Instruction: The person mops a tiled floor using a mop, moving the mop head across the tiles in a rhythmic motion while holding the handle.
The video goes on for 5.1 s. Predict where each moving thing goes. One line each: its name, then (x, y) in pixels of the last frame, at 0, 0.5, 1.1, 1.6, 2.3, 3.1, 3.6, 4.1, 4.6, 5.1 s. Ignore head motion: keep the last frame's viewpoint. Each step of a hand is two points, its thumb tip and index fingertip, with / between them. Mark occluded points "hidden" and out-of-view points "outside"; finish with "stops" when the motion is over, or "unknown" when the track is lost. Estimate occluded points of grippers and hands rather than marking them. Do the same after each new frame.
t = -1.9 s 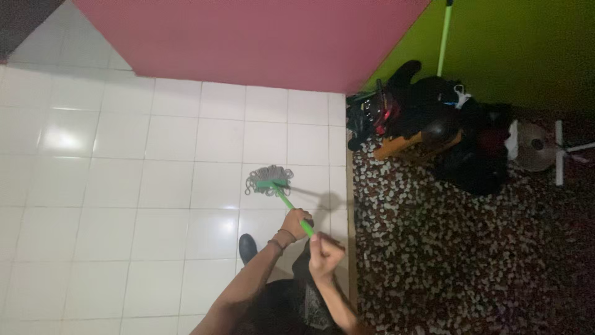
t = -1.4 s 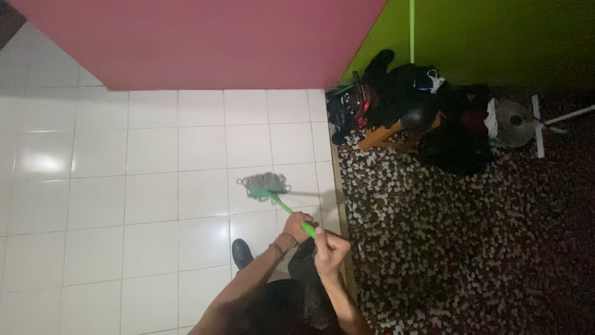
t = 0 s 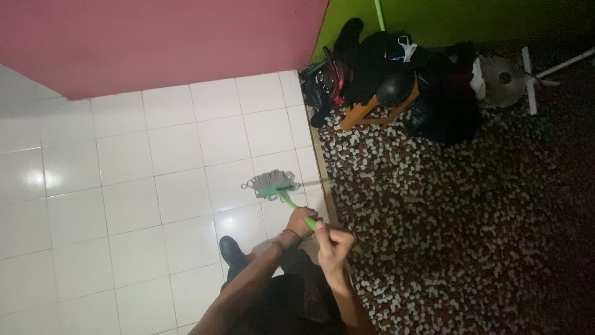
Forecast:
green-handled string mop: (284, 197) (294, 180) (306, 183) (322, 179) (268, 184) (230, 186) (293, 181) (279, 188) (205, 208) (184, 210)
left hand: (323, 220)/(311, 223) (322, 220)/(317, 219) (339, 218)/(334, 217) (346, 221)/(342, 214) (313, 211)/(308, 209) (285, 206)/(276, 210) (330, 212)/(322, 210) (322, 214)/(317, 210) (268, 223)/(263, 221) (250, 221)/(242, 224)
right hand: (318, 225)/(325, 244) (328, 233)/(331, 253) (348, 221)/(348, 241) (357, 225)/(349, 241) (317, 223)/(326, 231) (276, 222)/(290, 232) (322, 215)/(326, 234) (317, 219)/(321, 235) (260, 233)/(270, 242) (246, 229)/(252, 243)

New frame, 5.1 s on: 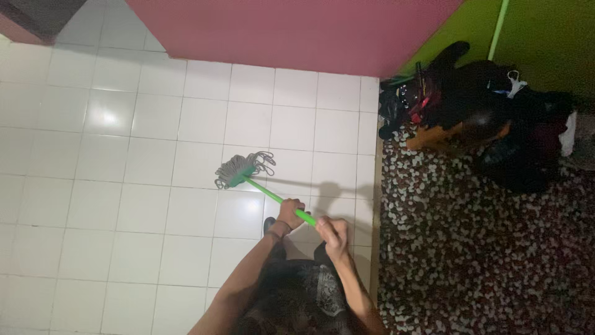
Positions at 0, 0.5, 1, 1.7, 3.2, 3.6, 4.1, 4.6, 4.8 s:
green-handled string mop: (258, 186) (329, 199) (389, 210) (307, 197) (324, 193) (275, 191) (206, 182) (172, 171) (173, 172)
left hand: (310, 213)/(300, 213) (369, 227)/(357, 227) (411, 243)/(402, 238) (347, 228)/(344, 224) (358, 221)/(348, 218) (322, 213)/(316, 212) (258, 200)/(249, 203) (232, 192)/(222, 195) (236, 199)/(225, 202)
right hand: (322, 220)/(324, 235) (382, 237)/(388, 253) (420, 243)/(425, 264) (361, 233)/(368, 248) (349, 232)/(364, 240) (333, 223)/(339, 233) (241, 218)/(256, 223) (201, 209)/(216, 217) (202, 216)/(216, 224)

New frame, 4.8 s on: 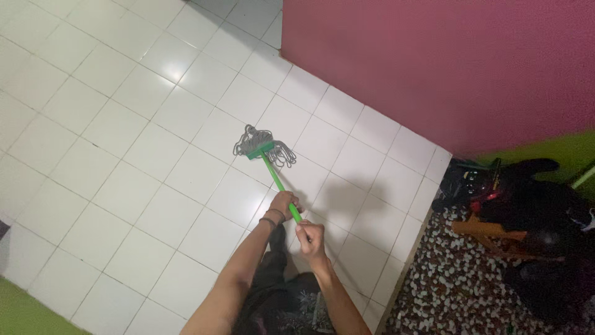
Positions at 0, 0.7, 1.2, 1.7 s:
green-handled string mop: (270, 166) (316, 216) (276, 205) (204, 154)
left hand: (303, 211)/(292, 209) (342, 238)/(332, 237) (321, 224)/(311, 227) (260, 181)/(254, 189)
right hand: (298, 226)/(304, 237) (330, 250)/(341, 265) (320, 266)/(328, 276) (246, 210)/(256, 228)

